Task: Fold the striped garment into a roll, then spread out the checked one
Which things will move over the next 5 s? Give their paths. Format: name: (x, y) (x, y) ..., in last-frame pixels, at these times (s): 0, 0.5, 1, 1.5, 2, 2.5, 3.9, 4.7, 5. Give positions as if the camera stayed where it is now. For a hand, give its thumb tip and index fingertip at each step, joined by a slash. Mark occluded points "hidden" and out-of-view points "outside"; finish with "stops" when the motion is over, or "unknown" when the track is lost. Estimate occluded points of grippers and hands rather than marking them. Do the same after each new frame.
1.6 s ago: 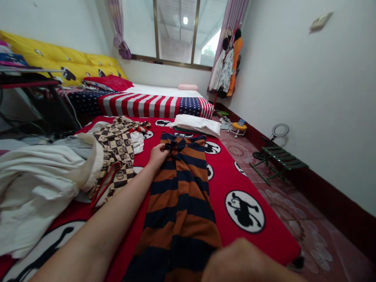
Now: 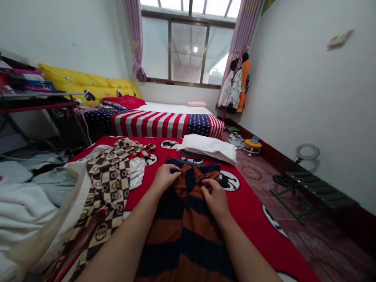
orange and navy striped garment: (188, 218) (190, 220) (196, 219) (198, 217) (196, 217) (192, 218) (187, 219) stops
left hand: (180, 173)/(180, 171) (186, 172)/(191, 170) (208, 199)/(201, 176) (209, 200)/(213, 191) (209, 199)/(209, 182) (183, 178)/(180, 168) (168, 173)/(168, 169) (175, 174)/(178, 173) (183, 174)/(190, 174)
right hand: (204, 187)/(202, 183) (207, 185)/(207, 182) (216, 167)/(214, 162) (218, 162)/(217, 161) (201, 166)/(200, 159) (202, 177)/(206, 169) stops

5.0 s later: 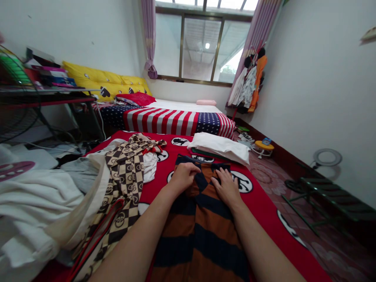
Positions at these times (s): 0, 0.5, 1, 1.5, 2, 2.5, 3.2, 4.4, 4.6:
orange and navy striped garment: (199, 218) (198, 219) (199, 222) (199, 222) (202, 220) (201, 221) (200, 226) (208, 266) (208, 188)
left hand: (195, 172)/(202, 173) (197, 181)/(203, 175) (200, 183)/(203, 174) (200, 186)/(203, 175) (203, 186)/(198, 169) unknown
right hand: (213, 177)/(215, 170) (204, 183)/(206, 185) (203, 203)/(201, 204) (197, 193)/(195, 195) (213, 179)/(221, 170) (212, 179)/(220, 170) (212, 178)/(219, 170) outside (229, 185)/(228, 184)

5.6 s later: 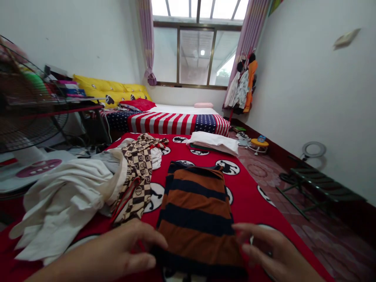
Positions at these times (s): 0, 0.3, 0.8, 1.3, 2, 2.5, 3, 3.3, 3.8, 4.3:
orange and navy striped garment: (197, 213) (196, 211) (194, 208) (194, 204) (193, 209) (195, 209) (196, 209) (195, 210) (194, 206) (194, 204)
left hand: (149, 268)/(162, 252) (198, 181)/(205, 176) (221, 184)/(225, 183) (218, 163)/(211, 168) (191, 166)/(188, 164) (190, 179)/(183, 178) (181, 195)/(187, 185) (176, 189)/(186, 185) (173, 160)/(179, 159) (179, 152)/(178, 151)
right hand: (243, 246)/(233, 230) (216, 175)/(215, 178) (199, 199)/(194, 194) (198, 197)/(195, 198) stops

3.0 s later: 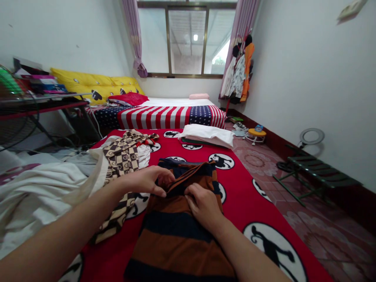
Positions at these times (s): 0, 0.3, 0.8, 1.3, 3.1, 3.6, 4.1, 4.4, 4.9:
orange and navy striped garment: (182, 211) (182, 212) (182, 207) (182, 205) (185, 176) (185, 176) (185, 176) (188, 188) (187, 192)
left hand: (166, 197)/(174, 184) (162, 190)/(174, 184) (160, 156)/(166, 155) (166, 147)/(165, 146) (200, 195)/(200, 182) (198, 195)/(200, 182) (199, 191)/(201, 181) (199, 192)/(200, 181) (192, 182)/(194, 176)

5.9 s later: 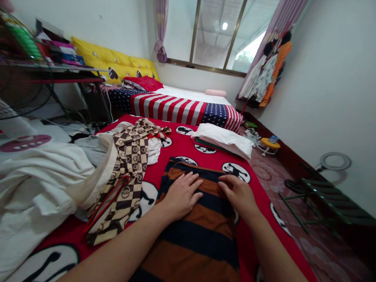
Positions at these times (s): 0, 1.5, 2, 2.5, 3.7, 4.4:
orange and navy striped garment: (197, 210) (195, 203) (202, 185) (207, 174) (206, 176) (207, 177)
left hand: (203, 195)/(205, 182) (186, 171)/(190, 168) (157, 154)/(158, 151) (154, 152)/(157, 150) (196, 184)/(197, 171) (196, 184)/(197, 171)
right hand: (220, 182)/(218, 180) (183, 242)/(177, 241) unknown

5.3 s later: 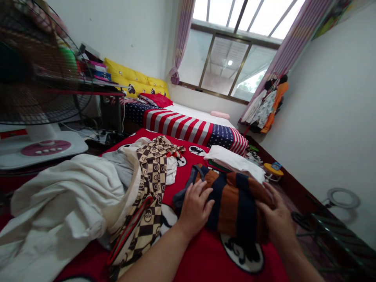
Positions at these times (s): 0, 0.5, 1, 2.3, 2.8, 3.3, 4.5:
orange and navy striped garment: (226, 204) (252, 152) (234, 166) (246, 169) stops
brown and beige checked garment: (150, 182) (150, 182) (150, 182) (150, 182) (155, 183) (218, 193) (221, 218)
left hand: (211, 200)/(213, 189) (200, 190)/(201, 181) (201, 192)/(202, 182) (179, 206)/(186, 195) (139, 207)/(146, 208) (240, 225)/(240, 210) (220, 173)/(228, 175)
right hand: (257, 196)/(263, 180) (269, 118)/(273, 106) (257, 164)/(263, 160) (213, 212)/(210, 209) (212, 214)/(209, 212) (223, 208)/(221, 205) (262, 202)/(260, 191)

